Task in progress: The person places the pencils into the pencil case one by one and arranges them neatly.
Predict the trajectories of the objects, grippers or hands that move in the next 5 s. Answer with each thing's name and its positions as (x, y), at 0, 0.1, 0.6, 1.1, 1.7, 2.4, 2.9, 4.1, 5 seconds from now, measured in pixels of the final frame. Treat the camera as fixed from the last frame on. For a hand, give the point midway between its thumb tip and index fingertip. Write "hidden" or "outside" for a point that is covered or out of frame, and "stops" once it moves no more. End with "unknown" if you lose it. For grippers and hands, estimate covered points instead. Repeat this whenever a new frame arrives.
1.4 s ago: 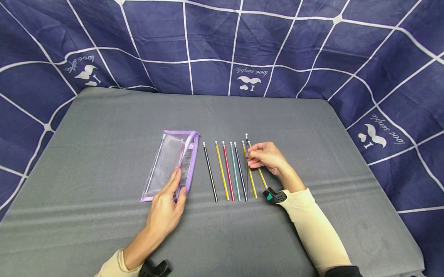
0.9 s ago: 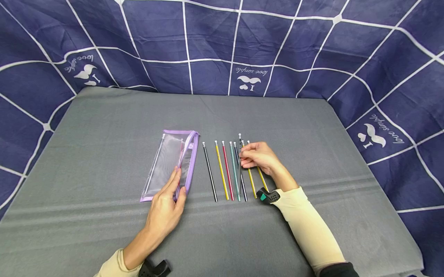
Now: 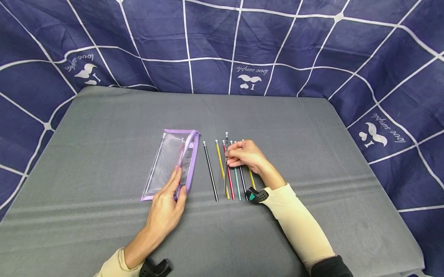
black pencil: (226, 164) (224, 164) (216, 164) (209, 163) (203, 158) (192, 158) (189, 163) (162, 165) (162, 165)
right hand: (224, 154) (223, 155) (214, 155) (206, 154) (202, 150) (192, 152) (187, 157) (183, 155) (192, 155)

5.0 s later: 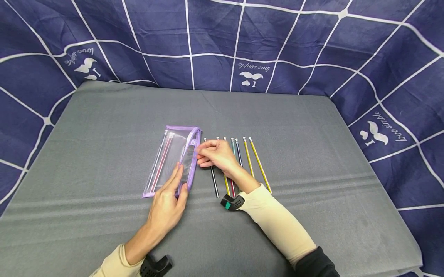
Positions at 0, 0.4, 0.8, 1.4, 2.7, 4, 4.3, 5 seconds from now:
yellow pencil: (260, 165) (260, 165) (260, 165) (260, 165) (260, 163) (261, 160) (261, 158) (255, 157)
right hand: (194, 152) (201, 152) (215, 149) (237, 143) (252, 153) (256, 151) (257, 148) (252, 146)

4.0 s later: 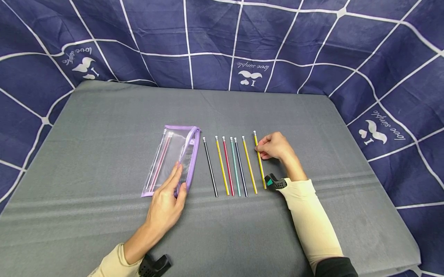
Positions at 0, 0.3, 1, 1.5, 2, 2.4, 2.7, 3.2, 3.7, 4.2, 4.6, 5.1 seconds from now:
yellow pencil: (259, 159) (260, 157) (254, 156) (244, 159) (237, 161) (229, 161) (224, 159) (215, 158) (206, 156) (201, 155) (196, 157) (192, 157)
right hand: (255, 150) (256, 147) (251, 145) (241, 148) (234, 148) (226, 149) (222, 148) (213, 146) (206, 144) (202, 143) (197, 147) (193, 149)

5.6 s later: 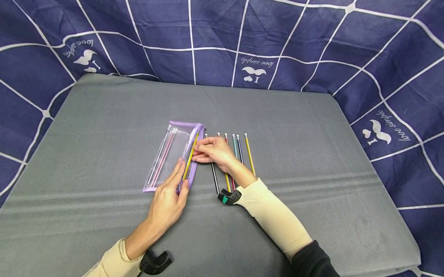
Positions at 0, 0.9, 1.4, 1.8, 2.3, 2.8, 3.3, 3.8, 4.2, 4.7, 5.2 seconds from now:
yellow pencil: (191, 157) (166, 158) stops
right hand: (190, 148) (191, 146) (203, 143) (223, 140) (235, 136) (245, 139) (245, 146) (246, 151) (247, 151) (249, 148) (247, 143)

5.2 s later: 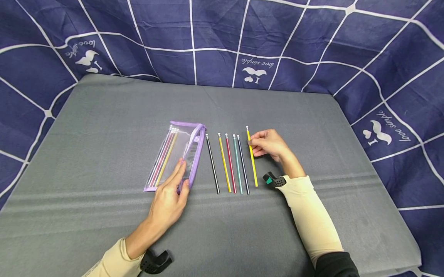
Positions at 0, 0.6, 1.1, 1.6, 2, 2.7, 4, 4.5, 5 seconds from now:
yellow pencil: (252, 156) (250, 156) (249, 156) (245, 156) (239, 156) (227, 156) (205, 160) (199, 159) (194, 158)
right hand: (247, 144) (246, 144) (245, 144) (241, 143) (235, 143) (223, 144) (201, 147) (196, 145) (192, 144)

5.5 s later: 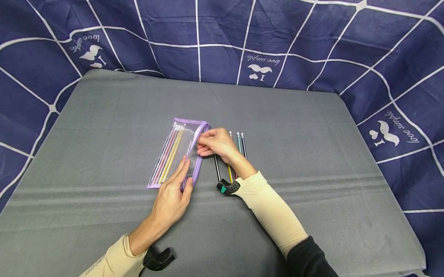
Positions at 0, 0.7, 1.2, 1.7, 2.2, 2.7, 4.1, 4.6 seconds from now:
dark blue pencil: (245, 151) (245, 151) (245, 151) (245, 151) (245, 151) (245, 151) (249, 167) (250, 167)
right hand: (194, 141) (195, 141) (200, 142) (211, 143) (225, 142) (234, 140) (243, 152) (244, 151)

